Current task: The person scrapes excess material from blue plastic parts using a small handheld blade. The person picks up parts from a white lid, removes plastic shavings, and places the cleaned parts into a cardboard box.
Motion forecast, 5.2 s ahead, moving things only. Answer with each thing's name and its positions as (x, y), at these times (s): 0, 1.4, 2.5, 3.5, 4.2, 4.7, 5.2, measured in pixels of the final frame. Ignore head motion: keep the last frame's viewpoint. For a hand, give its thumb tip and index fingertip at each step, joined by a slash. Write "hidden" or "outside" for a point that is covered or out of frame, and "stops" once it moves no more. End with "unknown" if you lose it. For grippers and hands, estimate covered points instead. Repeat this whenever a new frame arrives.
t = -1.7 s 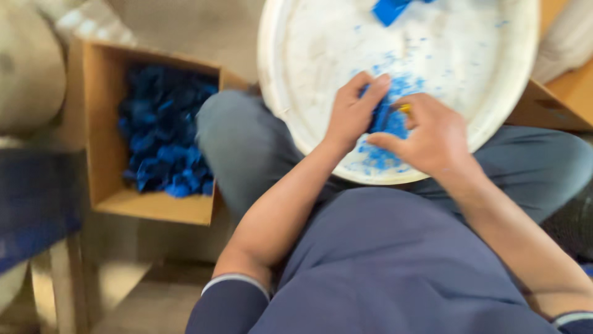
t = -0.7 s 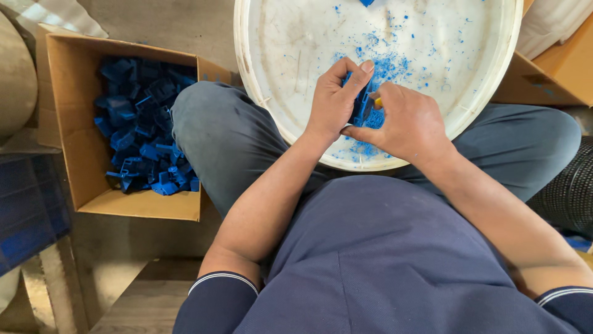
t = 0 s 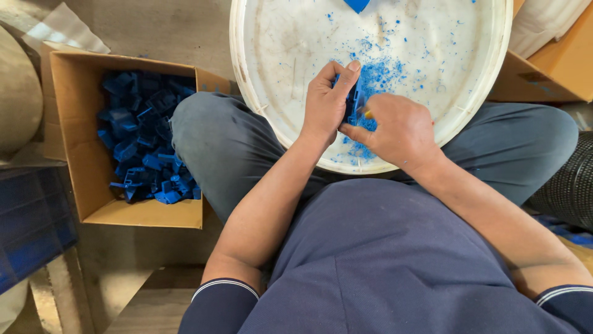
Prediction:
blue plastic part: (353, 100) (352, 94) (361, 118) (356, 105) (357, 101) stops
yellow utility knife: (369, 114) (380, 109) hidden hidden (375, 109) (373, 112) (381, 111)
left hand: (355, 66)/(350, 86) (328, 67)/(337, 80) (355, 88)/(355, 96) (355, 71)/(355, 82) (354, 66)/(350, 84) (356, 70)/(354, 84) (359, 70)/(356, 80)
right hand: (344, 131)/(371, 118) (352, 119)/(377, 119) (393, 103)/(396, 104) (370, 117)/(377, 118) (351, 125)/(374, 110) (349, 130)/(374, 115) (360, 126)/(378, 119)

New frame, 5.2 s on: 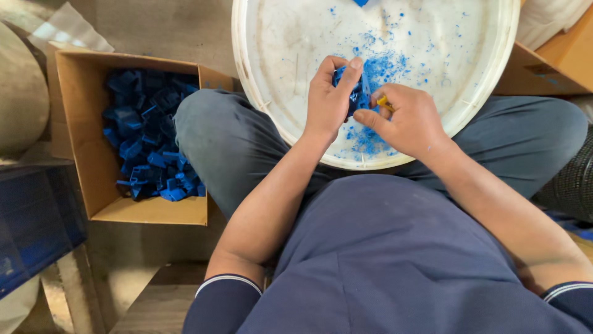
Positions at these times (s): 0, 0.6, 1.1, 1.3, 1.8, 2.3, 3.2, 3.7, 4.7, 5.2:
blue plastic part: (357, 90) (355, 94) (354, 97) (351, 94) (371, 98) (364, 83) (377, 102) (381, 108) (369, 101) (386, 97)
yellow utility knife: (383, 102) (382, 105) (377, 112) (377, 122) (387, 97) (404, 139) (366, 134) (373, 136) (395, 127) (397, 111)
left hand: (357, 61)/(356, 72) (345, 55)/(353, 79) (340, 58)/(353, 76) (332, 56)/(351, 72) (369, 90)/(357, 72) (349, 61)/(353, 69) (373, 79)/(368, 81) (378, 83)/(375, 85) (361, 77)/(358, 78) (377, 86)/(380, 71)
right hand: (361, 118)/(379, 111) (358, 127)/(381, 110) (352, 127)/(386, 123) (353, 130)/(386, 132) (370, 104)/(381, 111) (410, 116)/(387, 110) (374, 142)/(360, 147) (380, 149)/(368, 137) (395, 141)/(401, 135) (401, 127)/(385, 122)

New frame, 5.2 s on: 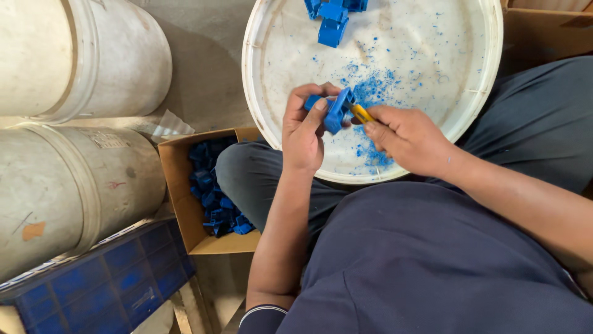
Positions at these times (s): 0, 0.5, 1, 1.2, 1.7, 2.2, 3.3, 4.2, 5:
blue plastic part: (335, 109) (335, 115) (323, 122) (333, 122) (335, 121) (335, 119) (336, 119) (338, 126) (354, 138)
yellow utility knife: (362, 114) (353, 127) (352, 133) (352, 133) (357, 128) (353, 128) (356, 127) (354, 132) (377, 119)
left hand: (323, 104)/(321, 91) (320, 97)/(313, 94) (314, 104)/(311, 107) (325, 107)/(321, 111) (325, 106)/(321, 113) (323, 104)/(320, 113) (323, 102)/(320, 115) (324, 110)/(320, 119) (333, 124)/(350, 123)
right hand: (367, 128)/(358, 126) (357, 139)/(360, 143) (358, 145)/(357, 140) (357, 143)/(362, 144) (361, 140)/(363, 136) (359, 142)/(359, 128) (362, 141)/(367, 132) (359, 144)/(359, 128) (364, 131)/(371, 138)

